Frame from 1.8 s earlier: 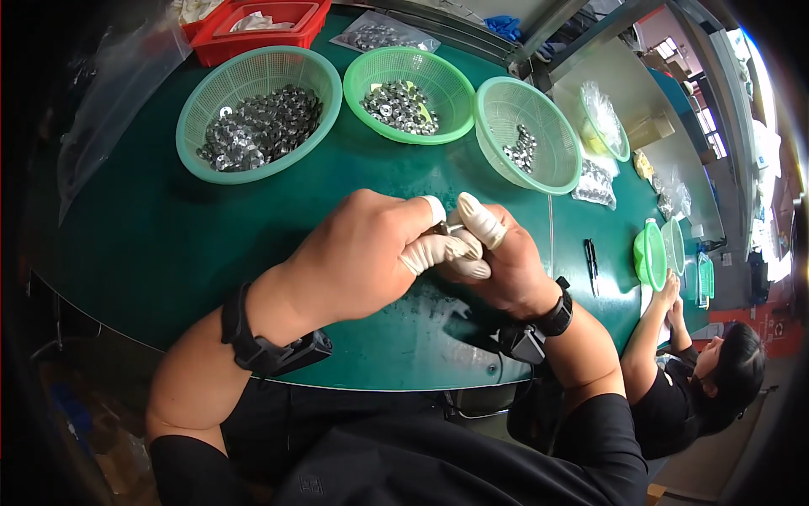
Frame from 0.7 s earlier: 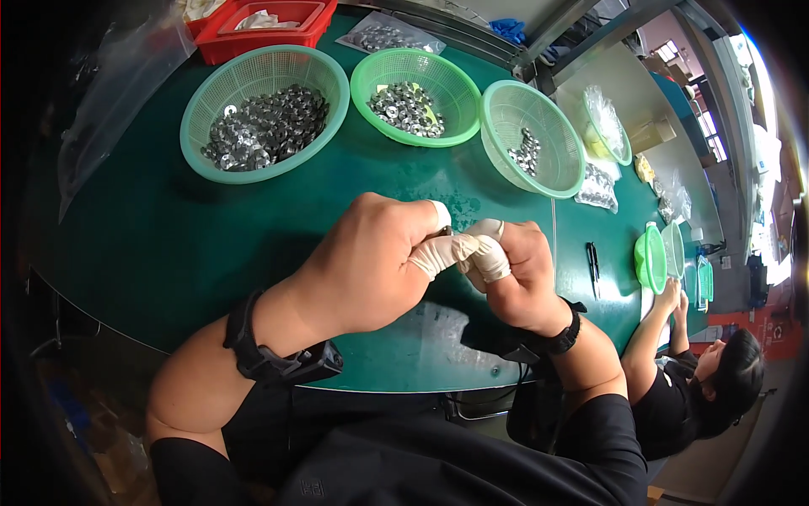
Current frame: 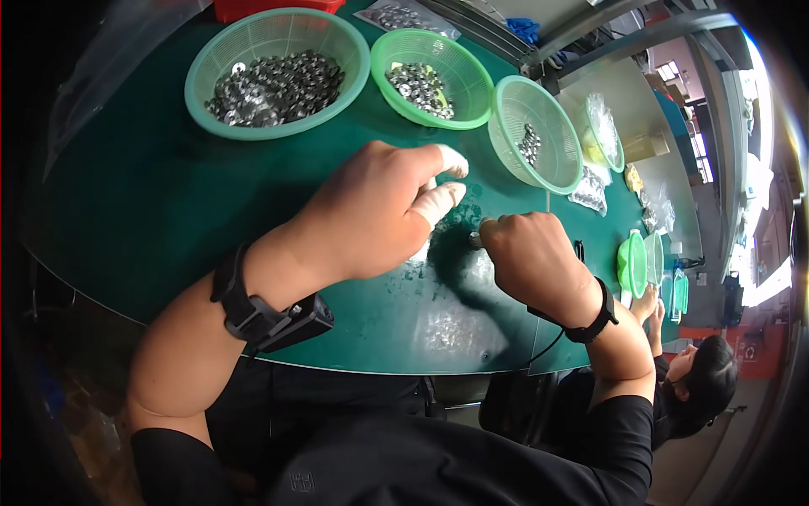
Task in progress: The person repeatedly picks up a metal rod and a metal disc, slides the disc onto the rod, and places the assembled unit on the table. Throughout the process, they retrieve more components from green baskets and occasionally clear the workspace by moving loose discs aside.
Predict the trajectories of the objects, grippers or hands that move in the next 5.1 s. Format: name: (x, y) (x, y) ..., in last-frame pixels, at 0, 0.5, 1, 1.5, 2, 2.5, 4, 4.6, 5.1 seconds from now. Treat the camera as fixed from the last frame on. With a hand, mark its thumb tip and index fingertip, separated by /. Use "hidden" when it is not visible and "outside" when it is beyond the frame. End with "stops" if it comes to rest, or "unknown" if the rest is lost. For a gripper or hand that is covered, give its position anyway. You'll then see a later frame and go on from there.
metal rod: hidden hidden (459, 205) (444, 224) hidden hidden (466, 202) (481, 203) (474, 243)
metal disc: (475, 239) (473, 228) (457, 227) (438, 225) (440, 219) (445, 219) (447, 200) (493, 204) (430, 203)
left hand: (446, 193)/(455, 178) (449, 195)/(462, 178) (437, 213)/(435, 189) (427, 208)/(426, 194) (425, 191)/(436, 184) (419, 203)/(428, 197) (448, 218)/(461, 186) (454, 172)/(458, 190) (436, 150)/(455, 192)
right hand: (504, 248)/(504, 252) (498, 233)/(497, 234) (469, 203)/(475, 232) (471, 231)/(478, 234) (482, 236)/(481, 241) (485, 228)/(477, 232) (483, 195)/(471, 230) (507, 198)/(516, 230) (497, 241)/(519, 246)

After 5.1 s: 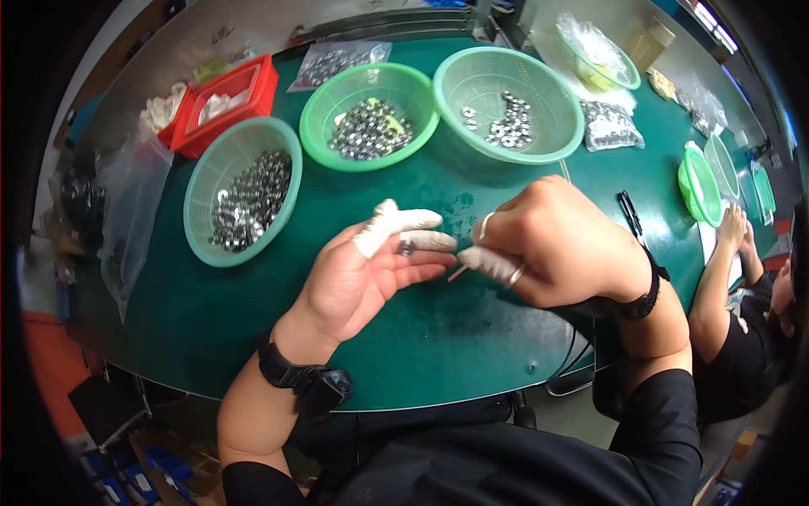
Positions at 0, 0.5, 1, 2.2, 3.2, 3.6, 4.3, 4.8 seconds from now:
handful of metal discs: hidden hidden hidden (260, 203) (339, 211) (421, 260) (454, 270) (444, 263)
left hand: (382, 199)/(435, 219) (392, 64)/(423, 66) (250, 223)/(236, 186) (266, 222)/(269, 198) (352, 226)/(349, 216) (418, 276)/(424, 261) (422, 286)/(437, 251) (406, 232)/(419, 211)
right hand: (483, 259)/(512, 254) (467, 285)/(484, 281) (458, 281)/(486, 274) (457, 280)/(486, 271) (473, 264)/(498, 256) (477, 252)/(496, 249) (472, 249)/(492, 245) (479, 249)/(495, 245)

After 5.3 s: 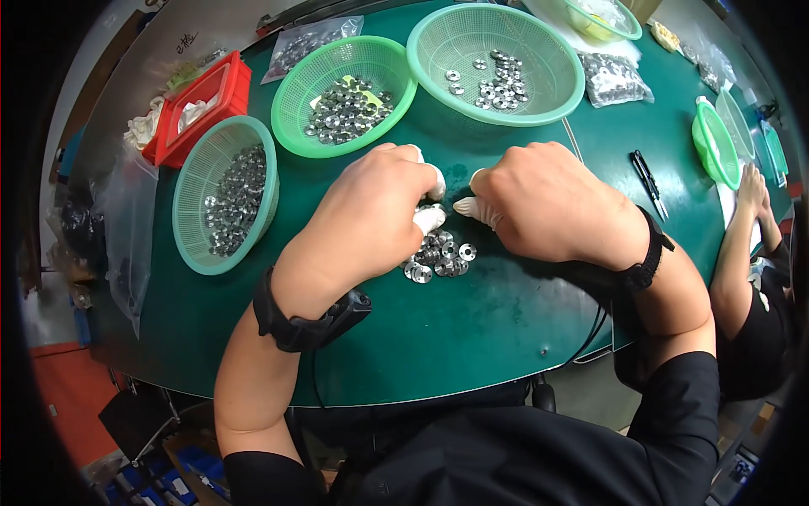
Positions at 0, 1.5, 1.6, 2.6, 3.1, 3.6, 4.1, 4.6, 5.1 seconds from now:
metal rod: hidden hidden hidden (448, 157) (429, 191) (435, 175) (454, 171) (473, 178) (474, 175)
metal disc: hidden hidden hidden (430, 175) (405, 202) hidden hidden hidden hidden
left hand: (423, 215)/(427, 203) (374, 237)/(384, 220) (376, 240)/(387, 221) (417, 179)/(432, 147) (406, 182)/(421, 153) (415, 190)/(428, 151) (449, 396)/(440, 373) (455, 382)/(423, 371) (404, 329)/(376, 322)
right hand: (484, 211)/(513, 209) (477, 204)/(499, 199) (477, 205)/(499, 199) (452, 113)/(478, 184) (443, 138)/(441, 215) (442, 136)/(461, 199) (459, 130)/(475, 188) (483, 127)/(497, 181) (480, 130)/(496, 182)

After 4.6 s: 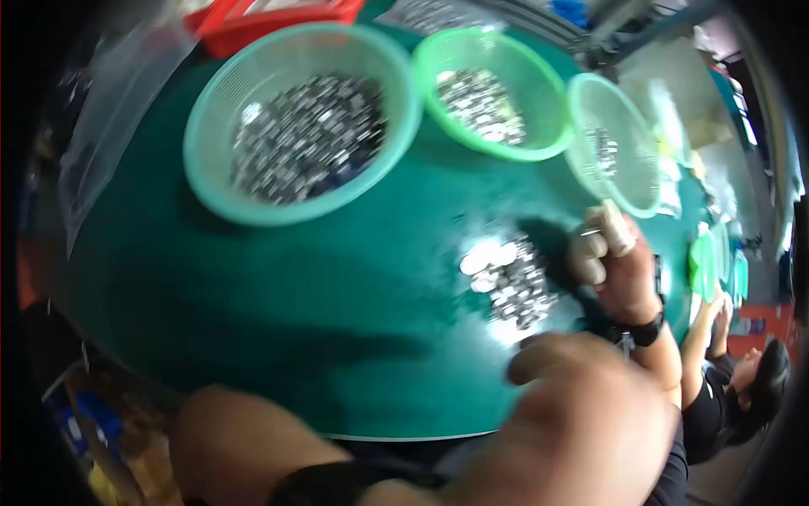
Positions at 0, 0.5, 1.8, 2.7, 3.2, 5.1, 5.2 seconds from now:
left hand: (587, 414)/(568, 404) (598, 362)/(570, 353) (473, 243)/(483, 242) (555, 232)/(560, 225) (565, 229)/(580, 208) (570, 177)/(582, 224) (574, 189)/(587, 229)
right hand: (620, 199)/(609, 245) (617, 199)/(607, 245) (601, 196)/(583, 248) (597, 197)/(584, 251) (602, 196)/(589, 250) (592, 264)/(604, 256) (596, 266)/(607, 258)

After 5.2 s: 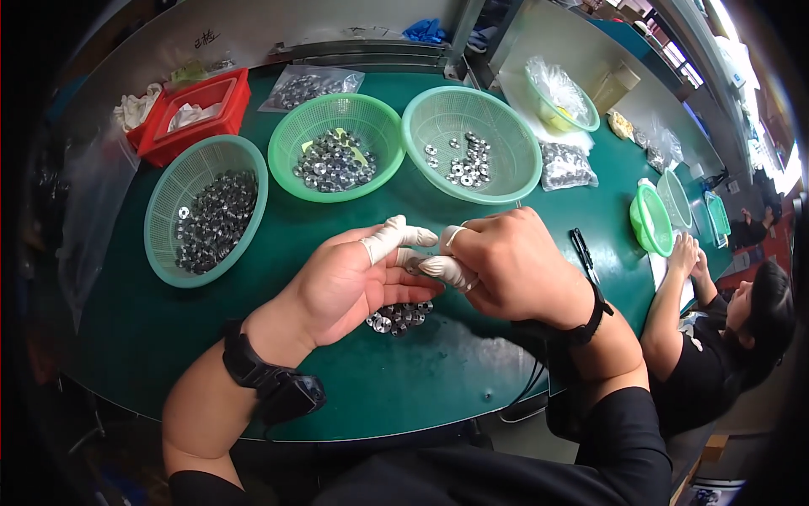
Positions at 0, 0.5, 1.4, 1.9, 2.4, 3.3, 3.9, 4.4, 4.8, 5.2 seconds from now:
metal rod: hidden hidden (419, 262) (419, 241) (434, 211) (429, 219) (426, 224) hidden hidden hidden
metal disc: hidden hidden hidden hidden (409, 213) (416, 219) (407, 227) (421, 245) (430, 256) hidden
left hand: (394, 213)/(434, 240) (446, 106)/(452, 113) (378, 282)/(384, 268) (381, 257)/(383, 248) (399, 209)/(404, 186) (407, 236)/(410, 193) (417, 234)/(410, 219) (444, 251)/(438, 203) (411, 214)/(454, 242) (452, 139)/(458, 140)
right hand: (448, 271)/(458, 260) (432, 282)/(472, 280) (424, 249)/(456, 262) (430, 221)/(456, 252) (450, 198)/(464, 238) (439, 220)/(456, 226) (444, 205)/(455, 253) (465, 208)/(466, 249) (476, 254)/(496, 249) (465, 285)/(489, 280)

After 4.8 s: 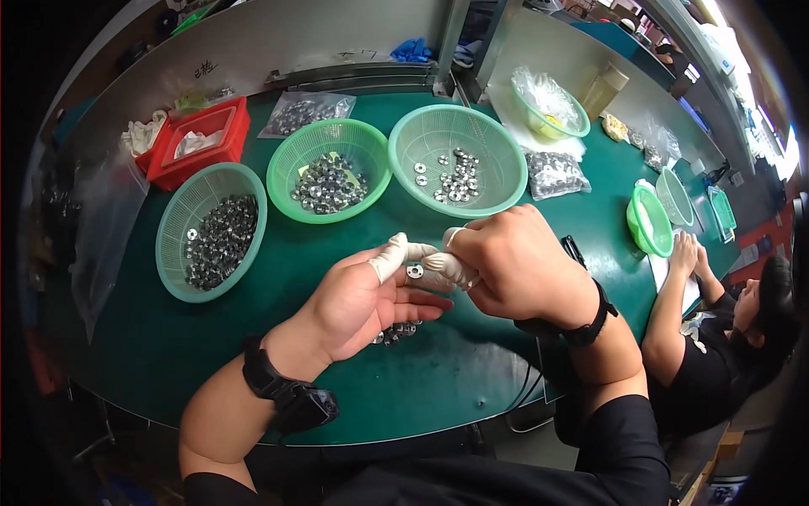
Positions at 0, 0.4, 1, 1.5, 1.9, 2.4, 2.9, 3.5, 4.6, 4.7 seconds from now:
metal disc: hidden hidden hidden (397, 270) (394, 254) hidden hidden (377, 257) hidden hidden
left hand: (395, 232)/(439, 257) (427, 160)/(438, 159) (378, 298)/(383, 283) (388, 274)/(386, 270) (386, 249)/(391, 253) (388, 248)/(391, 251) (379, 245)/(375, 245) (392, 262)/(384, 260) (384, 239)/(428, 255) (387, 241)/(429, 255)
right hand: (458, 267)/(477, 262) (448, 297)/(472, 292) (428, 277)/(457, 277) (425, 283)/(459, 282) (415, 249)/(439, 260) (422, 267)/(434, 260) (411, 255)/(429, 256) (406, 238)/(424, 274) (446, 279)/(461, 269) (448, 285)/(461, 273)

